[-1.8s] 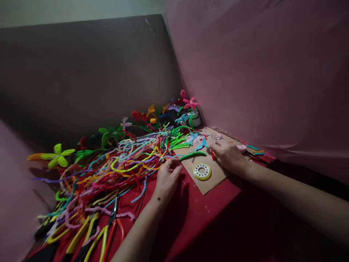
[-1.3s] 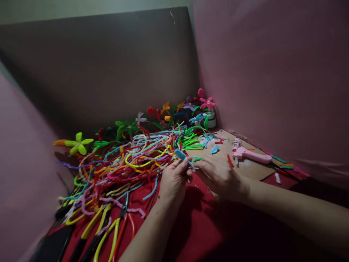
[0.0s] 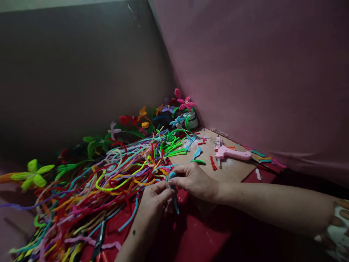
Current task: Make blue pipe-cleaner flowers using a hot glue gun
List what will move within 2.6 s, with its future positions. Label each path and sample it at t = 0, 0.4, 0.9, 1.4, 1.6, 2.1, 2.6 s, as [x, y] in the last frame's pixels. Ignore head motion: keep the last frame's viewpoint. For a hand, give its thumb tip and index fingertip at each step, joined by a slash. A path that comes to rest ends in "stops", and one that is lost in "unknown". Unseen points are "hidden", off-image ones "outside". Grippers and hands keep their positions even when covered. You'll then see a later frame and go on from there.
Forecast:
pink hot glue gun: [229, 152] [229, 152] [223, 152] [224, 149] [226, 142] [159, 135] [168, 158]
blue pipe-cleaner petal with stem: [172, 180] [173, 178] [171, 179] [169, 178] [163, 175] [121, 173] [128, 173]
left hand: [177, 190]/[173, 200] [179, 184]/[174, 194] [175, 184]/[178, 188] [174, 182]/[178, 182] [168, 181]/[171, 180] [127, 175]/[132, 173] [132, 176]/[137, 177]
right hand: [173, 183]/[172, 187] [172, 176]/[168, 175] [229, 150]/[224, 143] [235, 155]/[224, 145] [228, 151]/[223, 147] [155, 155]/[153, 153] [158, 173]/[164, 181]

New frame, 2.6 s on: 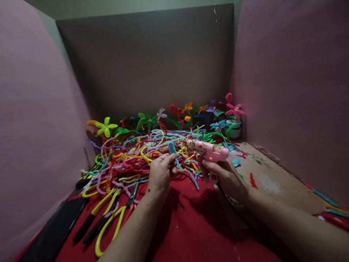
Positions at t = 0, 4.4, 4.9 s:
pink hot glue gun: [210, 153] hidden [206, 160]
left hand: [176, 154]/[178, 157] [177, 157]/[176, 168] [176, 157]/[176, 166]

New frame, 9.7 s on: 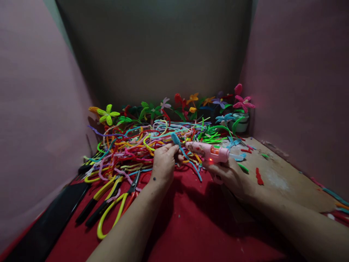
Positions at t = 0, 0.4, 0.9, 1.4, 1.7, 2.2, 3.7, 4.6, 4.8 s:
pink hot glue gun: [211, 154] [211, 154] [244, 148] [275, 143] [297, 173] [299, 179] stops
blue pipe-cleaner petal with stem: [176, 141] [176, 141] [176, 141] [177, 140] [180, 141] [181, 142] [192, 144] stops
blue pipe-cleaner petal with stem: [239, 158] [239, 158] [239, 158] [239, 158] [239, 158] [239, 158] [201, 142] [200, 144] [200, 145]
left hand: [181, 147]/[181, 152] [181, 147]/[181, 153] [179, 146]/[180, 152] [181, 146]/[181, 152] [184, 147]/[184, 153] [185, 148]/[184, 153] [193, 152]/[192, 160] [196, 155]/[194, 162] [196, 155]/[194, 162]

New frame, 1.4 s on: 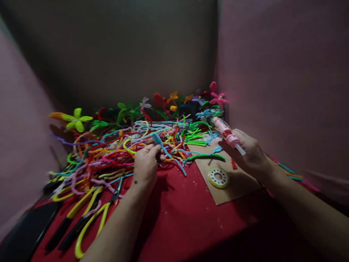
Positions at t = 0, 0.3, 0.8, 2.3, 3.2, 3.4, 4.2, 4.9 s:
pink hot glue gun: [227, 135] [256, 156] [255, 161] stops
blue pipe-cleaner petal with stem: [158, 141] [161, 141] [162, 142] [172, 143] stops
blue pipe-cleaner petal with stem: [217, 150] [217, 150] [217, 151] [180, 140] [179, 143] [179, 143] stops
left hand: [163, 147]/[163, 152] [165, 147]/[166, 153] [167, 148]/[167, 153] [175, 151]/[174, 158] [177, 153]/[176, 160] stops
right hand: [230, 147]/[231, 144] [258, 163]/[250, 152] [222, 147]/[225, 149] [180, 137]/[178, 138] [180, 139]/[179, 143] stops

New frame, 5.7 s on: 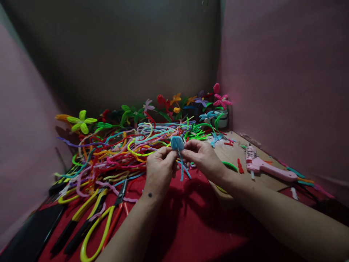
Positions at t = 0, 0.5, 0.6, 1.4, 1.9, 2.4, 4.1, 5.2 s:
blue pipe-cleaner petal with stem: [175, 144] [175, 144] [175, 144] [176, 149] [177, 151] [178, 153] [178, 150] [177, 154]
blue pipe-cleaner petal with stem: [179, 144] [179, 145] [179, 145] [179, 150] [180, 152] stops
left hand: [178, 152]/[179, 156] [180, 151]/[184, 152] [180, 150]/[183, 151] [175, 147]/[172, 142] [174, 150]/[176, 147] [175, 150]/[178, 151] [175, 152]/[173, 143] [174, 152]/[175, 153]
right hand: [180, 152]/[184, 152] [181, 153]/[182, 154] [181, 153]/[183, 154] [181, 154]/[182, 162] [183, 156]/[181, 162] [181, 158]/[181, 162] [184, 159]/[184, 162] [183, 162]/[181, 161]

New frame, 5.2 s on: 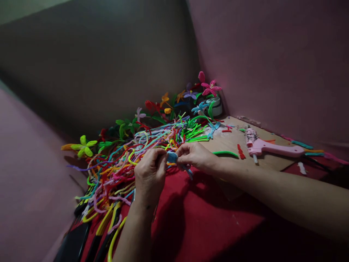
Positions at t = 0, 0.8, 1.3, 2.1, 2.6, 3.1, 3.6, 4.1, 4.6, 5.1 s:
blue pipe-cleaner petal with stem: [171, 157] [172, 158] [172, 152] [172, 151] [172, 157] [171, 159] [170, 164] [166, 164] [167, 164] [167, 154]
blue pipe-cleaner petal with stem: [174, 157] [175, 158] [174, 151] [175, 150] [175, 157] [173, 159] [173, 163] [168, 164] [169, 163] [170, 152]
left hand: [166, 157]/[168, 158] [168, 157]/[170, 157] [158, 152]/[160, 151] [167, 160]/[169, 154] [167, 160]/[170, 165] [167, 160]/[168, 156] [166, 161]/[167, 161] [161, 161]/[162, 160] [159, 158]/[159, 156] [176, 162]/[175, 162]
right hand: [179, 163]/[177, 163] [178, 163]/[178, 161] [177, 150]/[176, 150] [182, 150]/[179, 153] [178, 159]/[177, 160] [176, 162]/[177, 161] [176, 166]/[175, 166] [174, 169]/[173, 171] [174, 171]/[175, 172] [173, 161]/[180, 156]

